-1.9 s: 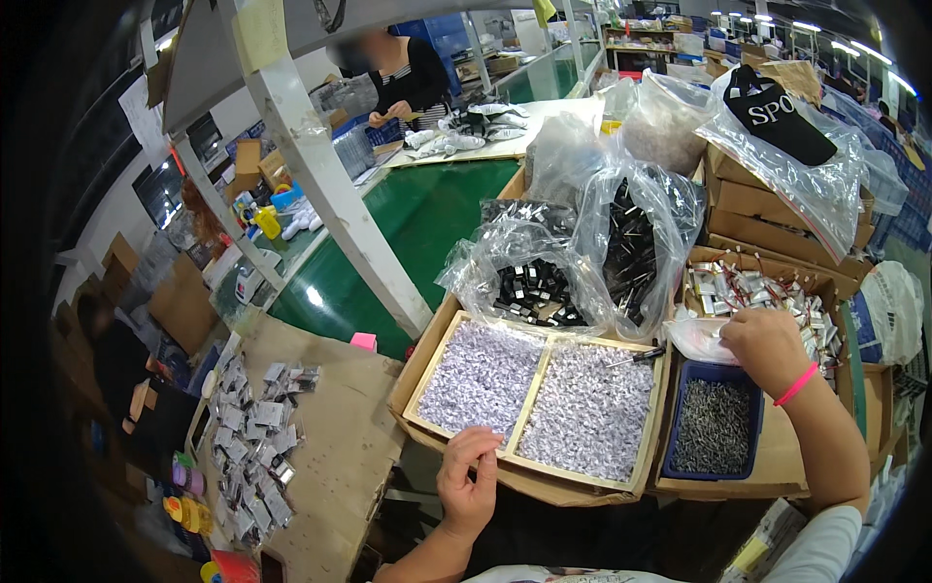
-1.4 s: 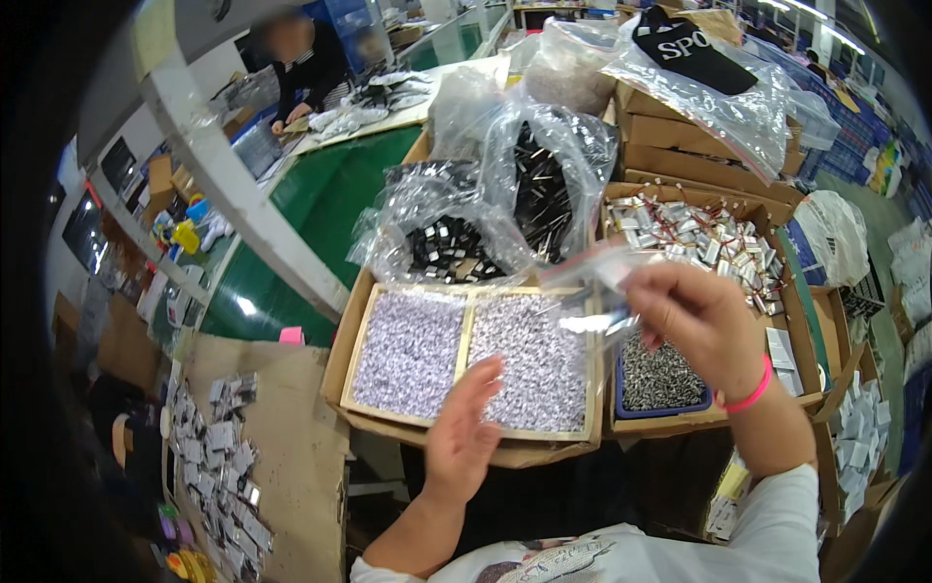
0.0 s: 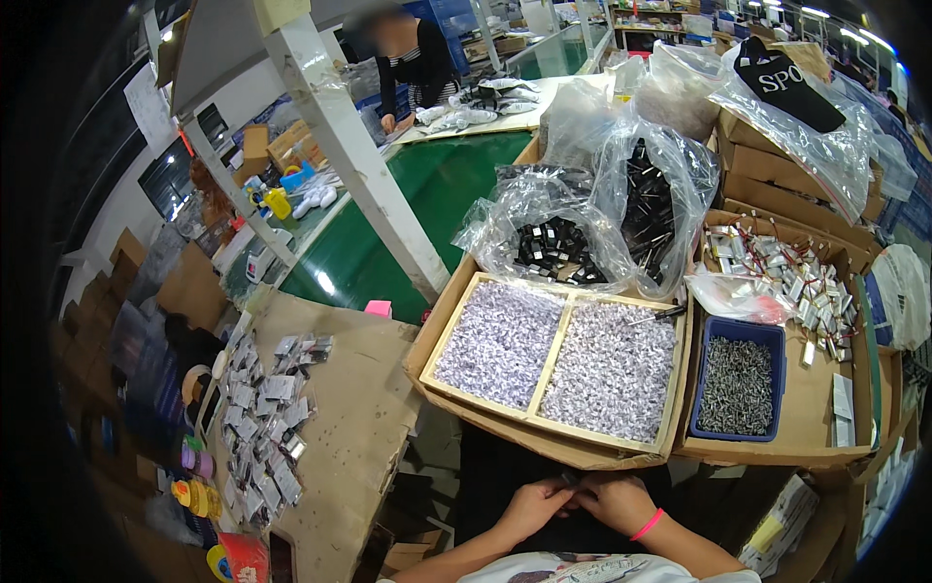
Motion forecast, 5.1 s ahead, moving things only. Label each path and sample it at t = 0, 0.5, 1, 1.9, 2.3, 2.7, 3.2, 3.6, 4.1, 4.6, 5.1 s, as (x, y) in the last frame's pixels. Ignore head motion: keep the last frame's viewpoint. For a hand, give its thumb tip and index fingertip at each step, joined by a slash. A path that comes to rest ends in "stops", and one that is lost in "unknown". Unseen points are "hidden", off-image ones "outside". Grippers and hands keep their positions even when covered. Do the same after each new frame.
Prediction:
small clear zip bag: (569, 487) (575, 499) (577, 491) (573, 500) (584, 515) (589, 513) (595, 510) (583, 513) (552, 499) (531, 467) (556, 450)
folded white instruction leaflet: (842, 396) (842, 396) (842, 396) (842, 396) (842, 396) (842, 396) (842, 396) (842, 396) (850, 383) (828, 357) (580, 381)
left hand: (571, 490)/(577, 487) (573, 493)/(579, 488) (573, 487)/(580, 469) (578, 496)/(582, 501) (588, 503)/(585, 501) (595, 534)/(630, 490) (596, 536)/(624, 511) (591, 539)/(618, 511) (564, 526)/(597, 493) (543, 495)/(574, 456) (581, 476)/(605, 432)
right hand: (576, 498)/(581, 490) (574, 504)/(581, 490) (581, 494)/(579, 468) (601, 501)/(585, 488) (611, 530)/(601, 525) (609, 528)/(596, 518) (736, 498)/(734, 488) (828, 407)/(842, 390) (855, 377)/(860, 374) (843, 372)/(847, 323) (628, 360)/(625, 335)

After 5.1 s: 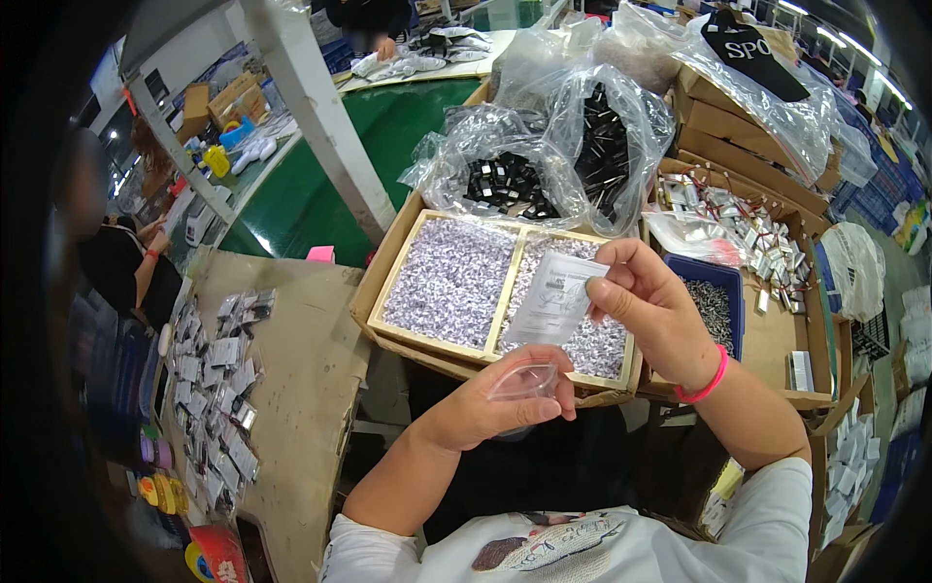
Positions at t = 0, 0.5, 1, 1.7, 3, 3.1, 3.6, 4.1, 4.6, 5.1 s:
small clear zip bag: (523, 388) (523, 398) (541, 385) (548, 413) (507, 336) (508, 334) (509, 338) (492, 339) (478, 344) (469, 353)
folded white instruction leaflet: (555, 300) (534, 369) (561, 359) (567, 400) (516, 336) (515, 335) (517, 339) (498, 340) (484, 345) (473, 354)
left hand: (554, 413)/(571, 367) (552, 421)/(573, 370) (556, 396)/(579, 343) (564, 349)/(579, 309) (459, 296)/(525, 302) (455, 291)/(525, 298) (458, 299)/(523, 299) (445, 300)/(508, 299) (430, 305)/(492, 303) (420, 315)/(482, 310)
right hand: (596, 285)/(590, 261) (577, 343)/(566, 325) (594, 337)/(580, 325) (584, 381)/(569, 353) (758, 301)/(769, 300) (752, 312)/(763, 310) (778, 268)/(785, 263) (770, 260)/(775, 255) (765, 273)/(770, 268) (772, 295)/(778, 291)

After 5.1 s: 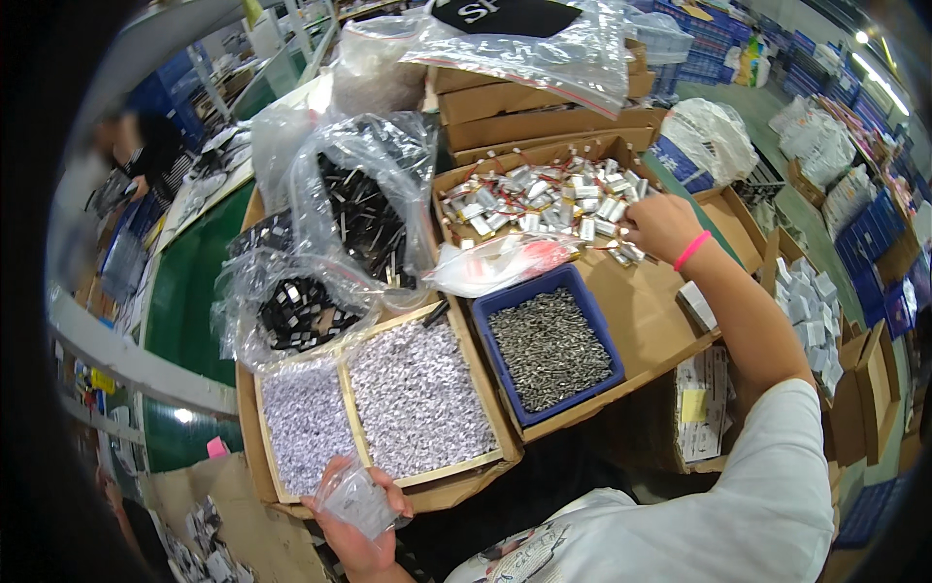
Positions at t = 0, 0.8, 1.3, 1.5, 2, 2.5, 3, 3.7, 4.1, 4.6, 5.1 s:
small clear zip bag: (357, 500) (368, 481) (391, 493) (391, 493) (391, 483) (377, 473) (392, 453) (393, 446) (405, 457) (410, 475) (358, 494)
folded white instruction leaflet: (358, 503) (370, 485) (392, 497) (392, 497) (385, 482) (374, 474) (391, 459) (395, 451) (406, 460) (411, 477) (364, 495)
silver battery with red lead: hidden (573, 282) (351, 474) (339, 475) (311, 460) (305, 492) (347, 467) (357, 466) (386, 464) (391, 485) (347, 492)
silver battery with red lead: (626, 229) (524, 312) (361, 486) (355, 486) (410, 499) (402, 475) (422, 472) (422, 450) (428, 450) (429, 471) (390, 496)
left hand: (299, 497)/(343, 455) (314, 485)/(363, 437) (334, 489)/(373, 425) (328, 486)/(374, 423) (318, 468)/(382, 426) (296, 464)/(345, 412) (416, 489)/(392, 410) (427, 465)/(401, 407) (435, 463)/(439, 429) (443, 486)/(439, 456) (381, 493)/(382, 472)
right hand: (629, 240)/(635, 231) (547, 313)/(529, 290) (381, 478)/(353, 463) (370, 484)/(351, 465) (344, 460)/(328, 441) (324, 459)/(318, 434) (368, 430)/(337, 410) (379, 434)/(344, 423) (409, 461)/(350, 468) (359, 407)/(358, 404) (299, 312)/(306, 308)

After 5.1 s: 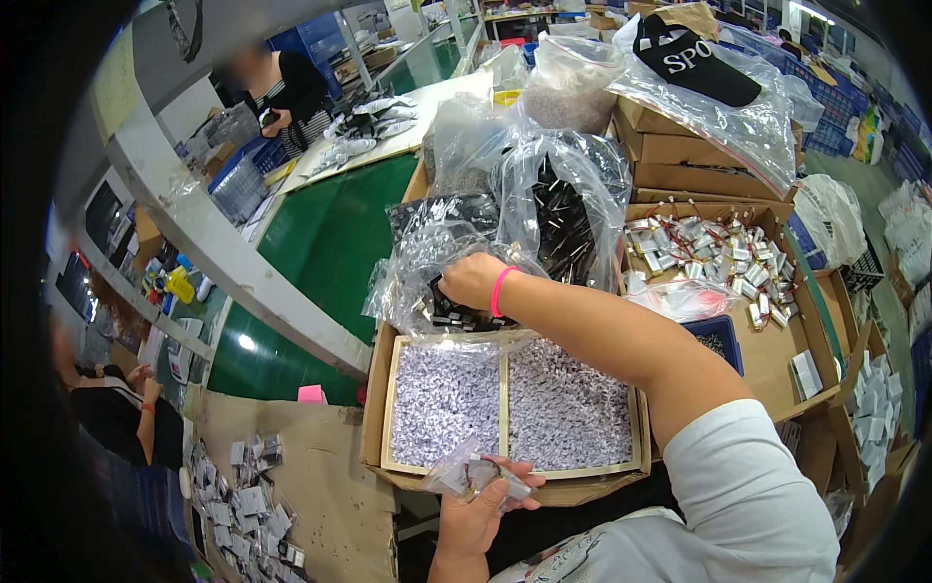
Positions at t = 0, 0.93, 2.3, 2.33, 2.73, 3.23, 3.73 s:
small clear zip bag: (478, 477) (503, 453) (533, 456) (534, 456) (517, 451) stops
folded white instruction leaflet: (484, 480) (509, 455) (535, 462) (536, 462) (517, 451) stops
silver battery with red lead: (484, 474) (508, 448) (535, 472) (536, 473) (522, 471) (519, 473) (519, 465)
silver battery with red lead: (510, 485) (535, 458) (556, 470) (557, 471) (545, 465) (543, 470) (542, 461)
black USB charger: hidden hidden (553, 431) (556, 432) (558, 407) (508, 368) (498, 425)
small black screwdriver: hidden (597, 333) (498, 437) (503, 451) hidden hidden hidden
left hand: (505, 480)/(508, 461) (541, 468)/(523, 429) (550, 484)/(554, 434) (551, 484)/(554, 434) (553, 476)/(548, 433) (553, 476)/(551, 441) (550, 465)/(548, 436)
right hand: (454, 293)/(460, 291) (593, 333)/(594, 331) (504, 421)/(485, 400) (506, 422)/(487, 403) (533, 428)/(497, 398) (488, 407)/(483, 378) (501, 431)/(474, 422)

